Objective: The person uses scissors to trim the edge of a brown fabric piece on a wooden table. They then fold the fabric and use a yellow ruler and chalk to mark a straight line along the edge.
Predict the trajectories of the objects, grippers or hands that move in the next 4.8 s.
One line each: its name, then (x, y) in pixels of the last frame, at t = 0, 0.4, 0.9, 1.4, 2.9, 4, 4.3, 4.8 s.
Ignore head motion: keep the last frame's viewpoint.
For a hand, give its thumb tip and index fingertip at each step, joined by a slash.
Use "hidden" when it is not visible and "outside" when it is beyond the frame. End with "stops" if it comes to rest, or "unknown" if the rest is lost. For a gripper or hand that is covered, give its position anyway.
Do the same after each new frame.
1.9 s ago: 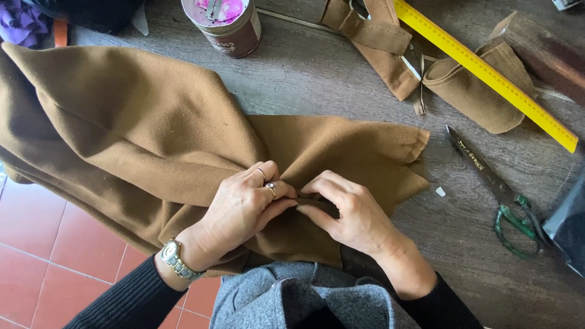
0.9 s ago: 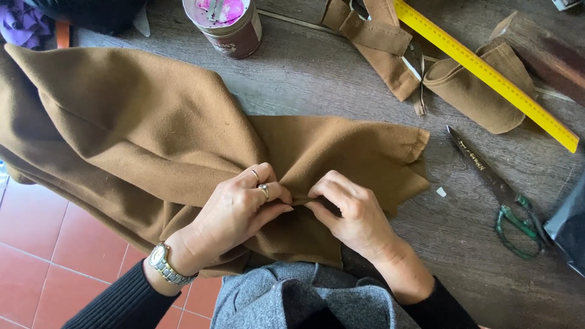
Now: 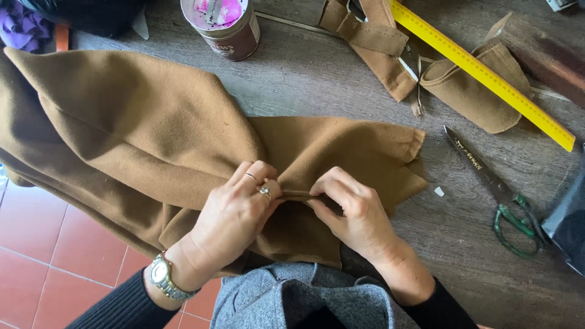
large brown fabric garment: (197, 153) (197, 154) (204, 153) stops
left hand: (279, 198)/(272, 198) (292, 202)/(289, 194) (297, 207)/(308, 189) (307, 198)/(304, 194) (306, 197)/(303, 194) (309, 200)/(302, 197) (310, 199)/(302, 197) (253, 197)/(245, 186)
right hand: (313, 198)/(313, 197) (313, 197)/(315, 197) (314, 197)/(320, 196) (324, 204)/(328, 190) (337, 204)/(341, 202) (339, 201)/(348, 206) (338, 199)/(337, 192) (343, 197)/(340, 195)

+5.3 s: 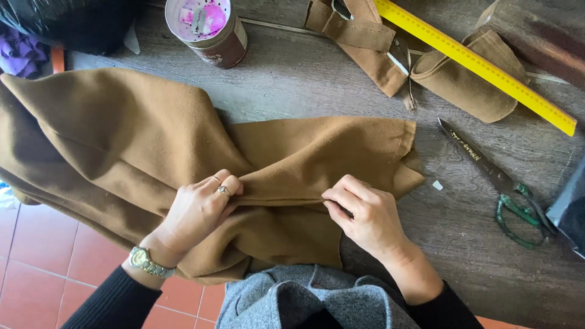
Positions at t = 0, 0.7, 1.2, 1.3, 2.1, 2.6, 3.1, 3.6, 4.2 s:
large brown fabric garment: (192, 164) (193, 166) (199, 163) (201, 163) (222, 165) (217, 164) stops
left hand: (237, 204)/(233, 195) (314, 204)/(308, 195) (325, 202)/(316, 199) (324, 202)/(315, 202) (326, 203)/(320, 202) (323, 202)/(317, 201) (323, 202)/(316, 200) (325, 201)/(314, 203) (327, 202)/(312, 206)
right hand: (328, 197)/(327, 200) (327, 200)/(327, 202) (329, 202)/(331, 201) (329, 204)/(329, 197) (369, 201)/(366, 193) (357, 197)/(349, 197) (347, 207)/(351, 202) (349, 207)/(356, 209) (347, 206)/(346, 200)

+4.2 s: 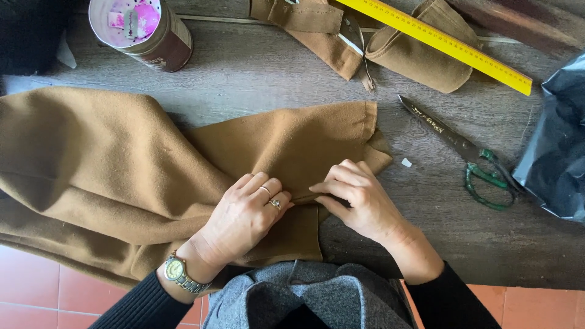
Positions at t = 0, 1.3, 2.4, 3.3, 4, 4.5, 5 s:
left hand: (293, 197)/(279, 203) (284, 213)/(299, 194) (305, 201)/(309, 195) (304, 205)/(314, 199) (310, 201)/(312, 195) stops
right hand: (317, 196)/(314, 191) (318, 198)/(319, 197) (335, 210)/(338, 184) (341, 192)/(342, 194) (337, 202)/(339, 198) (338, 199)/(352, 204) (338, 198)/(338, 194)

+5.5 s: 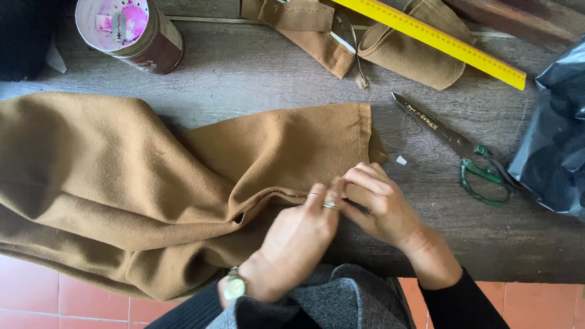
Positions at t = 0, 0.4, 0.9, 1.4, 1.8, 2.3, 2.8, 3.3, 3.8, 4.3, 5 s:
left hand: (321, 211)/(333, 176) (318, 203)/(325, 200) (323, 193)/(328, 184) (323, 194)/(327, 184) (324, 192)/(327, 186) (322, 196)/(330, 185) (321, 196)/(328, 184) (321, 197)/(328, 181) (322, 199)/(328, 185) (331, 198)/(330, 192) (331, 199)/(328, 194)
right hand: (336, 200)/(342, 196) (336, 199)/(341, 198) (383, 184)/(380, 171) (344, 193)/(345, 186) (339, 191)/(343, 185) (340, 191)/(347, 185) (340, 191)/(347, 184) (341, 194)/(347, 194) (342, 193)/(347, 192) (340, 196)/(345, 195) (346, 190)/(349, 186)

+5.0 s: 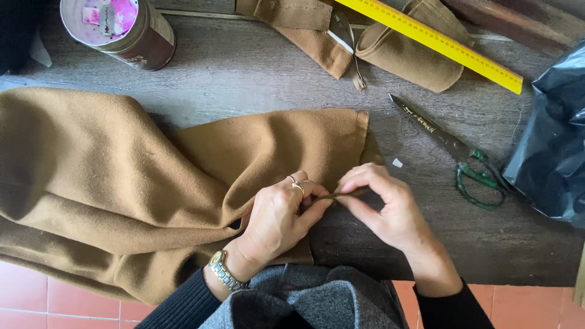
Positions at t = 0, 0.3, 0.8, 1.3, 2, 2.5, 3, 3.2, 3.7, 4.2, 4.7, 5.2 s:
small white tailor's chalk: (397, 163) (397, 163) (397, 163) (355, 185) (329, 190) (328, 192) (326, 192) (326, 192) (325, 189) (340, 187) (336, 197) (416, 182)
left hand: (327, 203)/(324, 198) (323, 200)/(321, 194) (323, 198)/(321, 192) (323, 199)/(321, 193) (323, 196)/(323, 188) (326, 197)/(326, 189) (327, 199)/(326, 190) (326, 198)/(326, 189) (328, 198)/(326, 190) (328, 199)/(326, 190) (333, 207)/(330, 196) (303, 195)/(292, 200)
right hand: (342, 195)/(345, 191) (424, 160)/(423, 154) (399, 169)/(406, 168) (361, 195)/(363, 182) (340, 196)/(342, 197) (340, 197)/(344, 199) (338, 195)/(343, 200) (338, 194)/(343, 200) (337, 192)/(341, 198) (348, 194)/(353, 196) (348, 200)/(353, 202) (420, 186)/(418, 186)

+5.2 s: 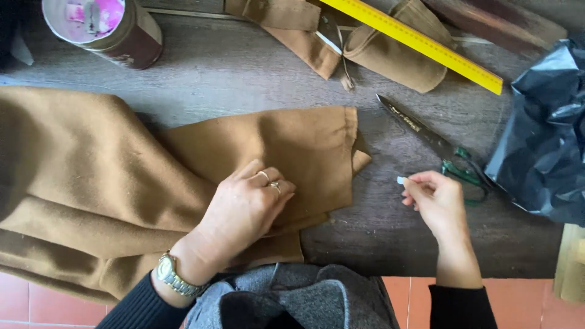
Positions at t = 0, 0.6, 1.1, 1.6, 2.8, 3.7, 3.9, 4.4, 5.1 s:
large brown fabric garment: (157, 186) (162, 188) (169, 183) (166, 174) (175, 177) (145, 187) (143, 186) (146, 179) (169, 193)
small white tailor's chalk: (402, 181) (364, 191) (327, 197) (317, 178) (316, 176) (391, 184) (393, 183) (400, 180) (400, 180)
yellow ruler: (396, 33) (396, 33) (396, 33) (396, 33) (396, 33) (396, 33) (396, 33) (365, 21) (251, 80)
narrow brown fabric scrap: hidden hidden hidden hidden hidden outside outside outside (99, 69)
left hand: (292, 195)/(281, 200) (320, 217)/(331, 162) (318, 166)/(322, 136) (293, 181)/(302, 172) (299, 203)/(309, 178) (202, 168)/(203, 155) (202, 147)/(207, 128) (274, 143)/(276, 132) (273, 78)/(251, 44)
right hand: (406, 185)/(405, 185) (366, 194)/(367, 193) (330, 199)/(333, 195) (321, 181)/(319, 182) (320, 178)/(323, 181) (394, 176)/(395, 173) (369, 160)/(367, 159) (435, 74)/(431, 44) (316, 173)/(324, 151)

